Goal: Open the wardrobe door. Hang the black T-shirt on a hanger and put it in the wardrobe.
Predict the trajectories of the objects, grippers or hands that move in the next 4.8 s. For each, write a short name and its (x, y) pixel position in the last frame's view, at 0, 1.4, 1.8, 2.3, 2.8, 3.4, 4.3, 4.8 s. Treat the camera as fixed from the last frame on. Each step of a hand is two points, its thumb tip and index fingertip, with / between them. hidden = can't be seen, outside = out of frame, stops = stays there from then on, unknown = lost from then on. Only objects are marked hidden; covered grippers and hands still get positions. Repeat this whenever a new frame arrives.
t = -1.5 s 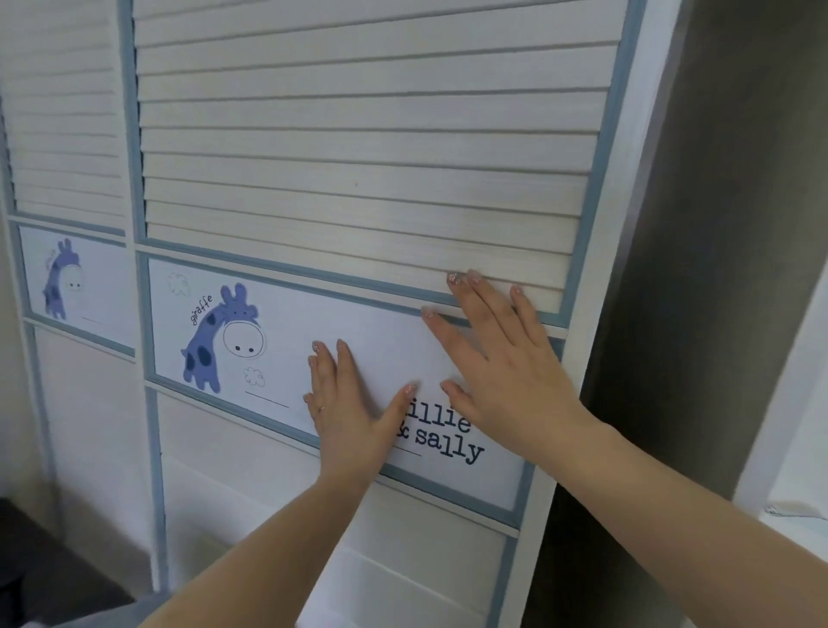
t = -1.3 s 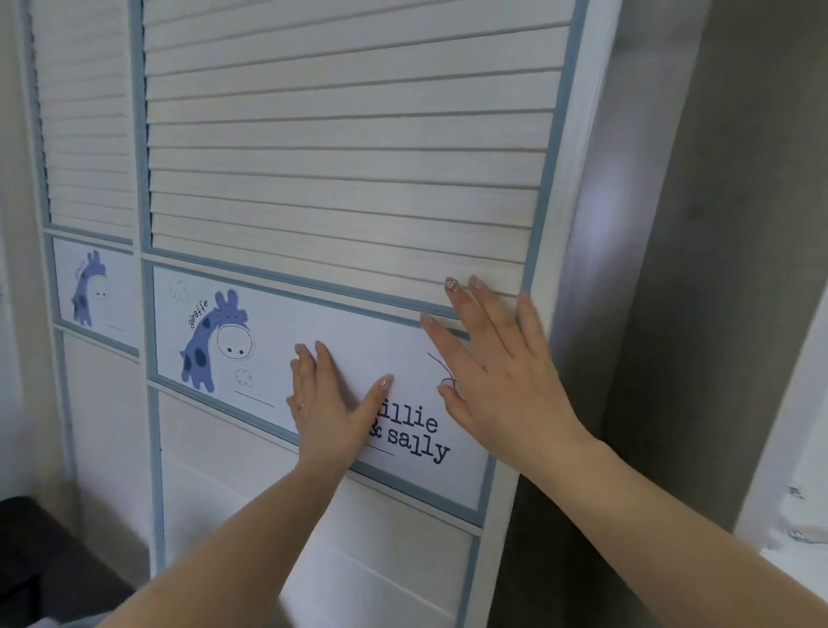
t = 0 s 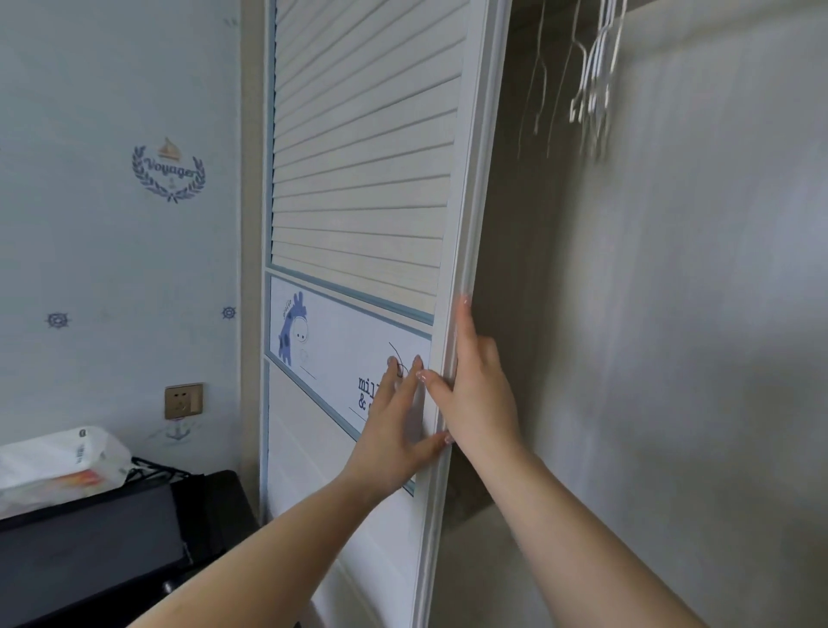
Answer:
sliding wardrobe door with giraffe picture: (352, 278) (308, 265) stops
left hand: (457, 428)/(421, 354) (377, 380)/(352, 323) (358, 379)/(351, 347) (139, 571)/(127, 545) unknown
right hand: (423, 363)/(468, 288) (355, 344)/(376, 283) (358, 347)/(371, 307) (164, 539)/(150, 506) unknown

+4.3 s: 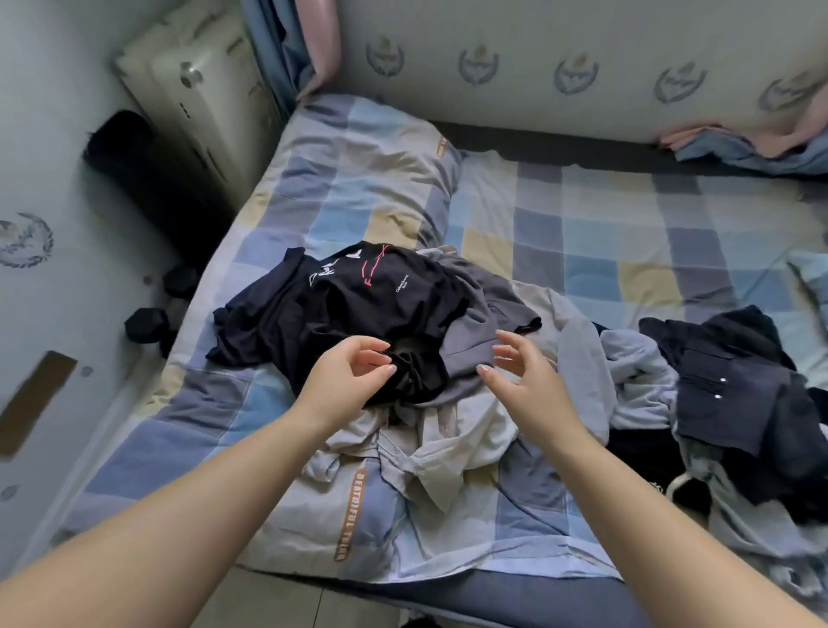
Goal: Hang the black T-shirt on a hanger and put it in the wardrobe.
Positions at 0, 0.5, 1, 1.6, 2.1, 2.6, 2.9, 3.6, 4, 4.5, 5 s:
black printed T-shirt: (373, 311) (373, 311) (373, 311) (370, 308) (369, 338) (341, 429) outside hidden hidden hidden hidden
left hand: (392, 364)/(391, 348) (414, 353)/(409, 334) (419, 327)/(405, 307) (421, 335)/(431, 314) (349, 348)/(335, 301) (367, 289)/(353, 305) unknown
right hand: (477, 364)/(493, 328) (446, 353)/(454, 336) (428, 331)/(429, 309) (409, 313)/(405, 296) (398, 296)/(373, 268) (453, 246)/(469, 192) unknown

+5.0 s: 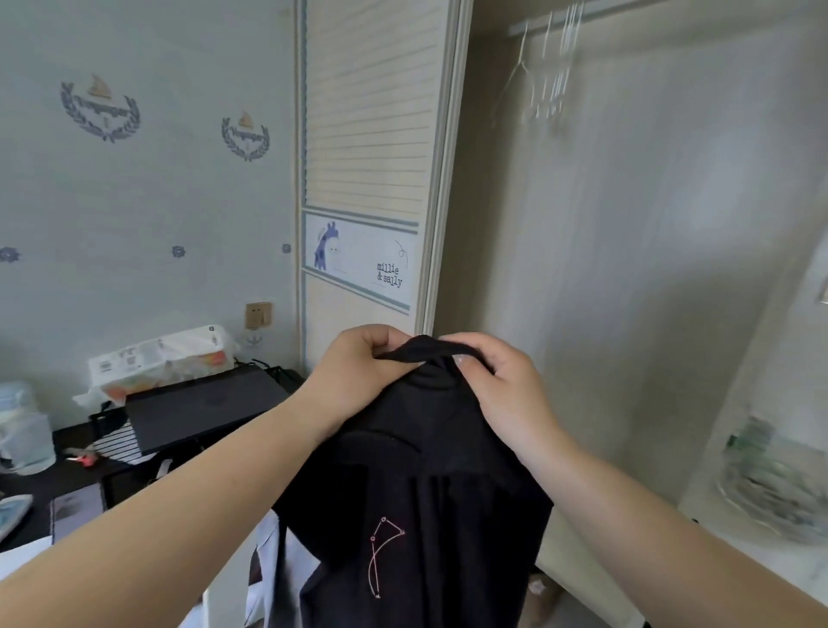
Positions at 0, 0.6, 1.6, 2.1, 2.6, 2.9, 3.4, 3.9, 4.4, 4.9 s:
black printed T-shirt: (420, 499) (509, 392) (546, 227) (507, 182) (501, 177) (507, 176) (544, 204) (534, 259) (489, 271) (522, 265)
white wire hanger: hidden hidden (568, 79) (568, 79) (561, 77) (566, 63) (600, 97) (615, 173) (582, 189) (563, 213)
left hand: (422, 359)/(422, 357) (443, 317)/(435, 331) (519, 157)/(517, 137) (528, 114)/(525, 97) (521, 112)/(522, 93) (525, 124)/(526, 107) (563, 149)/(565, 131) (531, 203)/(551, 191) (494, 217)/(510, 211) (542, 187)/(547, 190)
right hand: (458, 353)/(434, 340) (588, 245)/(574, 231) (601, 173)/(592, 173) (577, 73)/(580, 87) (571, 77)/(560, 89) (591, 54)/(574, 70) (678, 77)/(658, 81) (734, 148)/(712, 157) (705, 162)/(684, 172) (650, 186)/(634, 196)

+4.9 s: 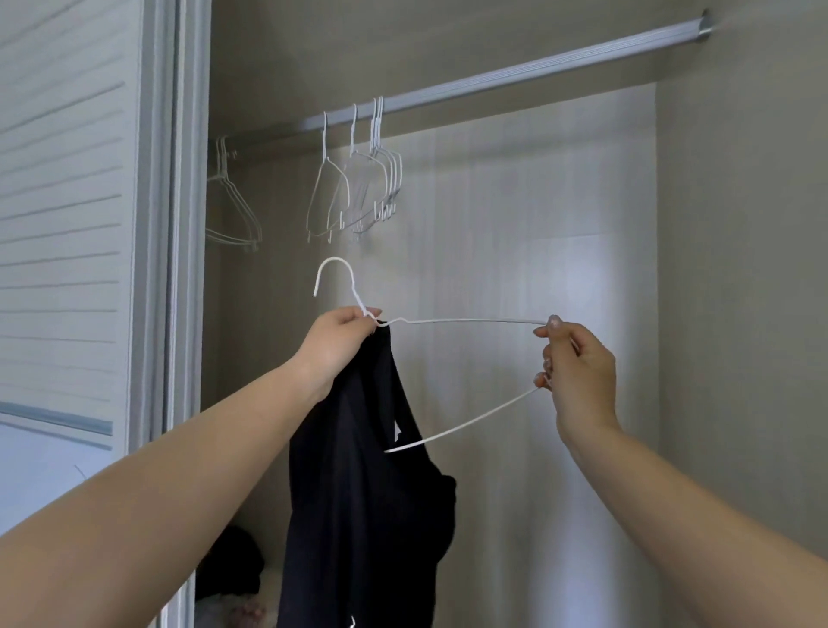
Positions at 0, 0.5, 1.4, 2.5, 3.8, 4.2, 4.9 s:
black printed T-shirt: (362, 492) (382, 514) (356, 546) (421, 558) (635, 286) (704, 262) (712, 299)
white wire hanger: (420, 369) (421, 377) (337, 392) (414, 381) (636, 150) (673, 61) (669, 100)
left hand: (376, 325)/(384, 328) (375, 310)/(379, 321) (330, 352)/(322, 361) (370, 375)/(334, 406) (733, 226)/(687, 179) (730, 132)/(695, 101) (721, 189)/(694, 148)
right hand: (554, 317)/(533, 334) (440, 440)/(452, 416) (461, 447)/(471, 435) (521, 423)/(540, 420) (699, 143)/(691, 154) (731, 57)/(723, 77) (681, 72)/(707, 67)

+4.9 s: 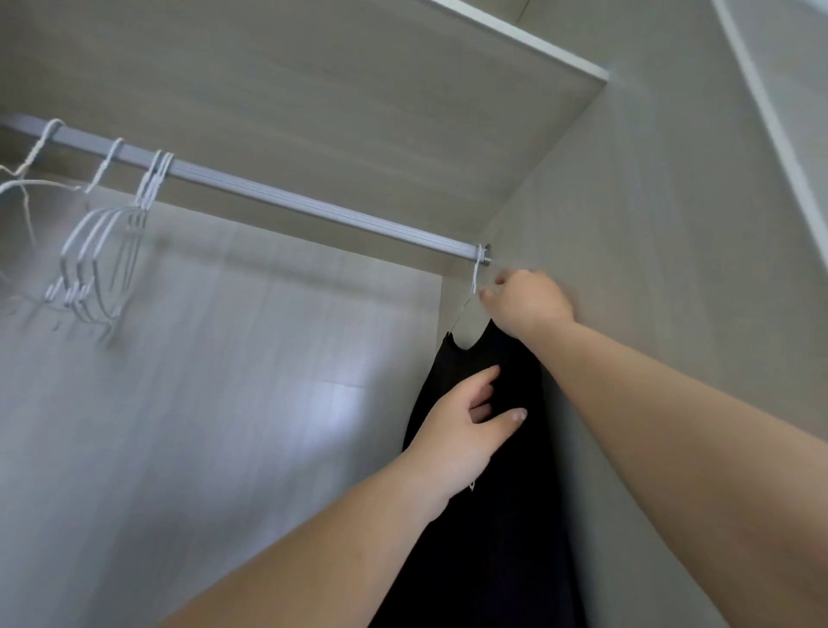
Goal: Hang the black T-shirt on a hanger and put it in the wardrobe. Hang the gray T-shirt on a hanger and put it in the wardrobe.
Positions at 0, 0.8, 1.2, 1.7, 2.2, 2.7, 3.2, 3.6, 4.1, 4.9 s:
black printed T-shirt: (485, 505) outside stops
white wire hanger: (472, 304) (800, 423) hidden hidden hidden hidden hidden hidden hidden hidden

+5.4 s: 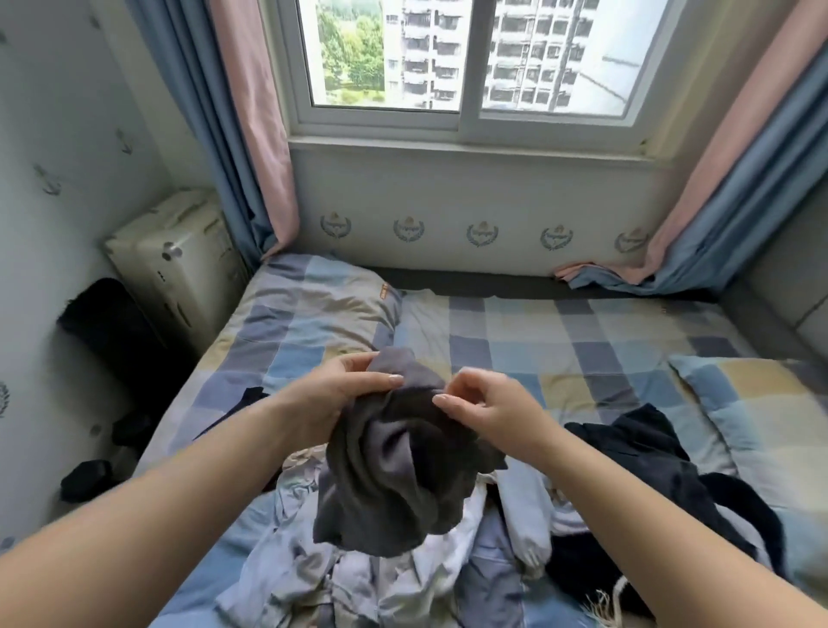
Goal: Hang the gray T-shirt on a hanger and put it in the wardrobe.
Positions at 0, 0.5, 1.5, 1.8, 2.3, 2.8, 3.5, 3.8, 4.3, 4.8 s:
gray T-shirt: (395, 460) (534, 529) hidden hidden hidden hidden hidden hidden hidden hidden
left hand: (406, 385)/(415, 374) (545, 393)/(553, 344) unknown
right hand: (430, 398)/(438, 400) (645, 424)/(631, 436) unknown

